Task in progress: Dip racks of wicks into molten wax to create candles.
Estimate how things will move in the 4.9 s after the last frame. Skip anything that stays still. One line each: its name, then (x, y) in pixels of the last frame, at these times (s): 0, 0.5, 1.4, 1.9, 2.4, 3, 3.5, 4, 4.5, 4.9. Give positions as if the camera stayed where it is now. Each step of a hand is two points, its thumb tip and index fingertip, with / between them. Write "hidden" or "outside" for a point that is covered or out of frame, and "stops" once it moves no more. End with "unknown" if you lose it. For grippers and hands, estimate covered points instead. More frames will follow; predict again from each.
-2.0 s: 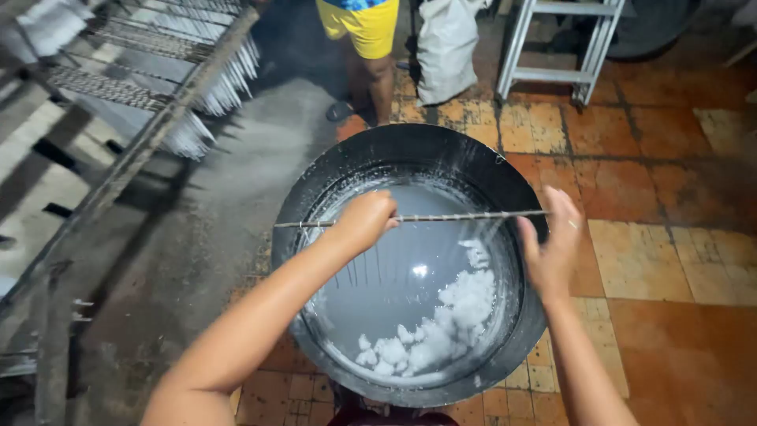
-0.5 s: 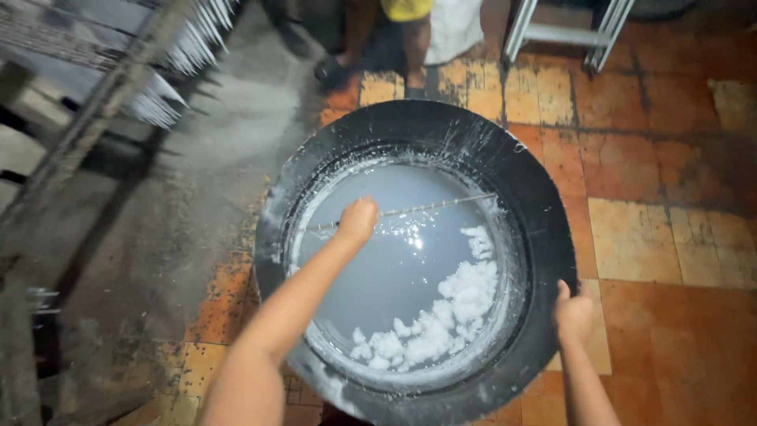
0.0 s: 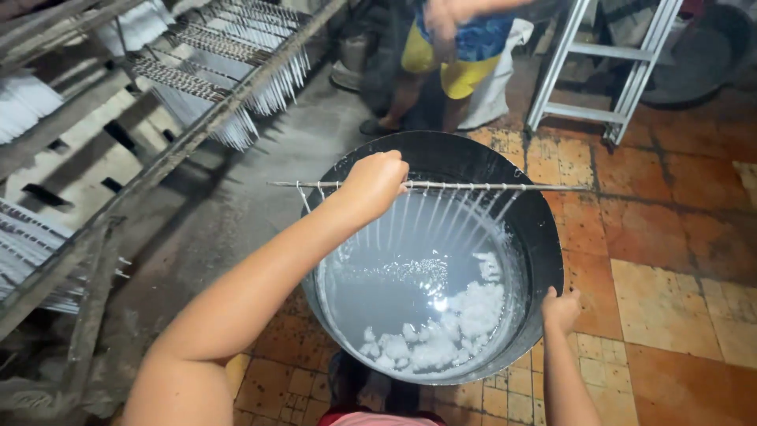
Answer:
wooden rod with hanging wicks: (426, 185) (444, 239) (414, 233) (413, 261) (427, 201) (453, 188) (469, 209) (443, 213) (412, 240) (416, 269)
left hand: (401, 191)/(395, 185) (412, 242)/(404, 236) (402, 236)/(400, 235) (399, 266)/(398, 265) (404, 204)/(399, 202) (419, 194)/(410, 185) (435, 211)/(425, 204) (420, 217)/(412, 212) (400, 239)/(403, 239) (404, 272)/(401, 271)
right hand: (551, 291)/(572, 290) (553, 292)/(561, 292) (557, 295)/(566, 306) (556, 289)/(564, 297) (556, 303)/(572, 309) (500, 204)/(493, 184) (495, 220)/(488, 205) (551, 303)/(596, 307) (555, 311)/(574, 309) (554, 308)/(568, 304)

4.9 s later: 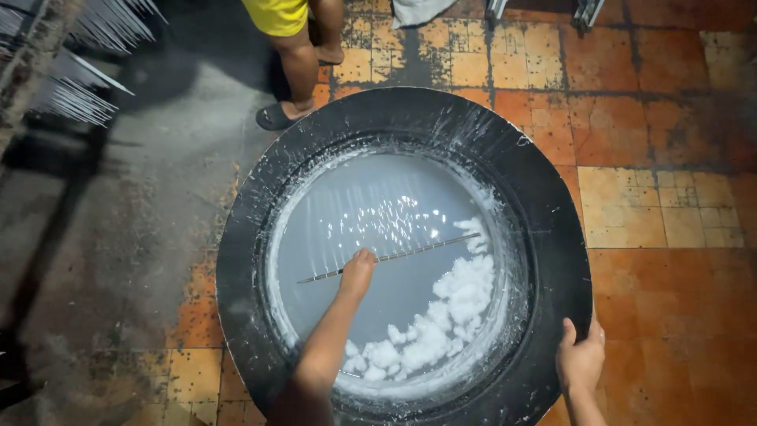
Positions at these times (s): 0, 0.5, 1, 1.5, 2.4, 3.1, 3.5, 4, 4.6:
wooden rod with hanging wicks: (388, 258) (379, 238) (433, 257) outside outside (458, 305) (395, 220) (391, 258) (382, 252)
left hand: (374, 265)/(371, 265) (355, 236)/(358, 232) (375, 272)/(361, 265) outside outside (424, 316)/(408, 304) (374, 222)/(375, 225) (368, 266)/(375, 262) (363, 257)/(371, 255)
right hand: (570, 323)/(584, 312) (564, 314)/(585, 326) (562, 320)/(601, 312) outside outside (533, 380)/(558, 343) (568, 304)/(604, 298) (573, 310)/(595, 293) (570, 301)/(591, 290)

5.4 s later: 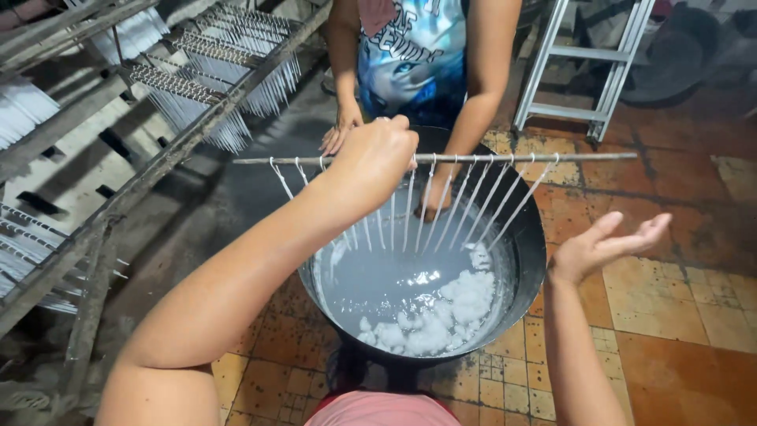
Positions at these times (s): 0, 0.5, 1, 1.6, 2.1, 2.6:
wooden rod with hanging wicks: (434, 159) (429, 142) (430, 182) (422, 249) (412, 281) (425, 238)
left hand: (413, 169)/(401, 156) (404, 153)/(396, 141) (407, 192)/(403, 179) (397, 256)/(405, 254) (396, 287)/(401, 283) (408, 241)/(406, 242)

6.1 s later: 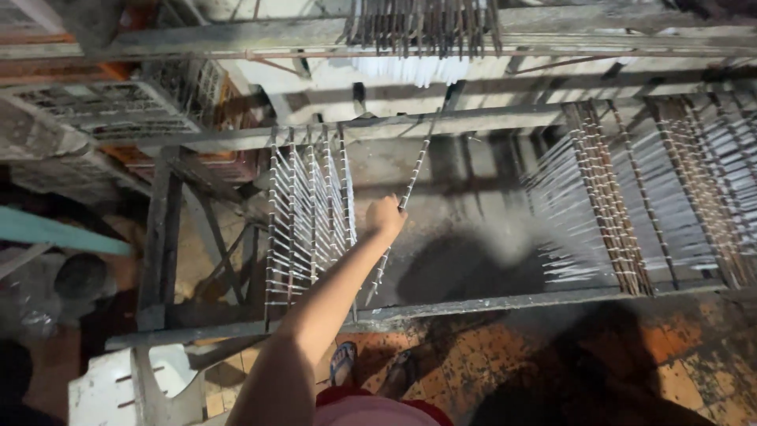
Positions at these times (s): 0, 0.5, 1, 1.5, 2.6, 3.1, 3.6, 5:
wooden rod with hanging wicks: (405, 204) (373, 215) (361, 217) (361, 224) stops
left hand: (400, 211)/(396, 212) (374, 218)/(365, 220) (364, 217)/(352, 219) (367, 216)/(352, 223) (315, 250)/(327, 240) (424, 365)/(414, 359) outside (266, 274)/(258, 264)

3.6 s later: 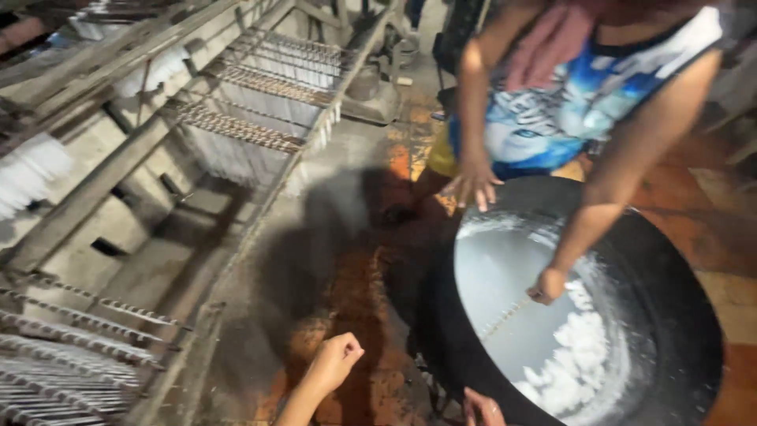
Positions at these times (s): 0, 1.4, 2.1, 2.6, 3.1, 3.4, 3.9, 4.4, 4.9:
wooden rod with hanging wicks: (17, 413) (17, 413) (46, 413) outside (136, 280) (476, 315) outside (621, 261) (533, 308)
left hand: (360, 352)/(357, 354) (57, 424)/outside (63, 410)/(58, 417) outside (156, 273)/(138, 281) (489, 339)/(477, 339) outside (590, 261)/(593, 262) (513, 311)/(517, 311)

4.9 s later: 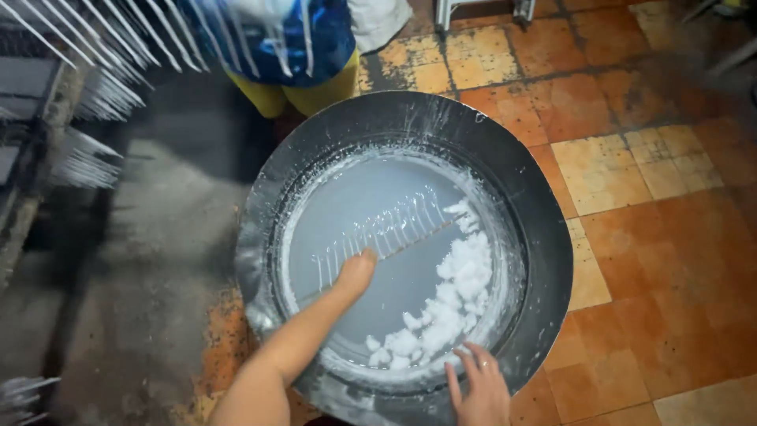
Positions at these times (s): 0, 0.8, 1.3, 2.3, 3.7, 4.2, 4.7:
wooden rod with hanging wicks: (384, 257) (384, 262) (389, 222) (434, 287) (385, 242) (385, 271) (387, 257)
left hand: (363, 266)/(368, 264) (362, 277)/(369, 270) (357, 233)/(359, 235) (347, 303)/(334, 281) (366, 254)/(360, 252) (377, 278)/(373, 278) (375, 267)/(367, 267)
right hand: (449, 365)/(454, 352) (450, 371)/(448, 366) (451, 358)/(456, 328) (540, 259)/(526, 244) (550, 282)/(595, 270) (553, 280)/(576, 261) (553, 281)/(594, 267)

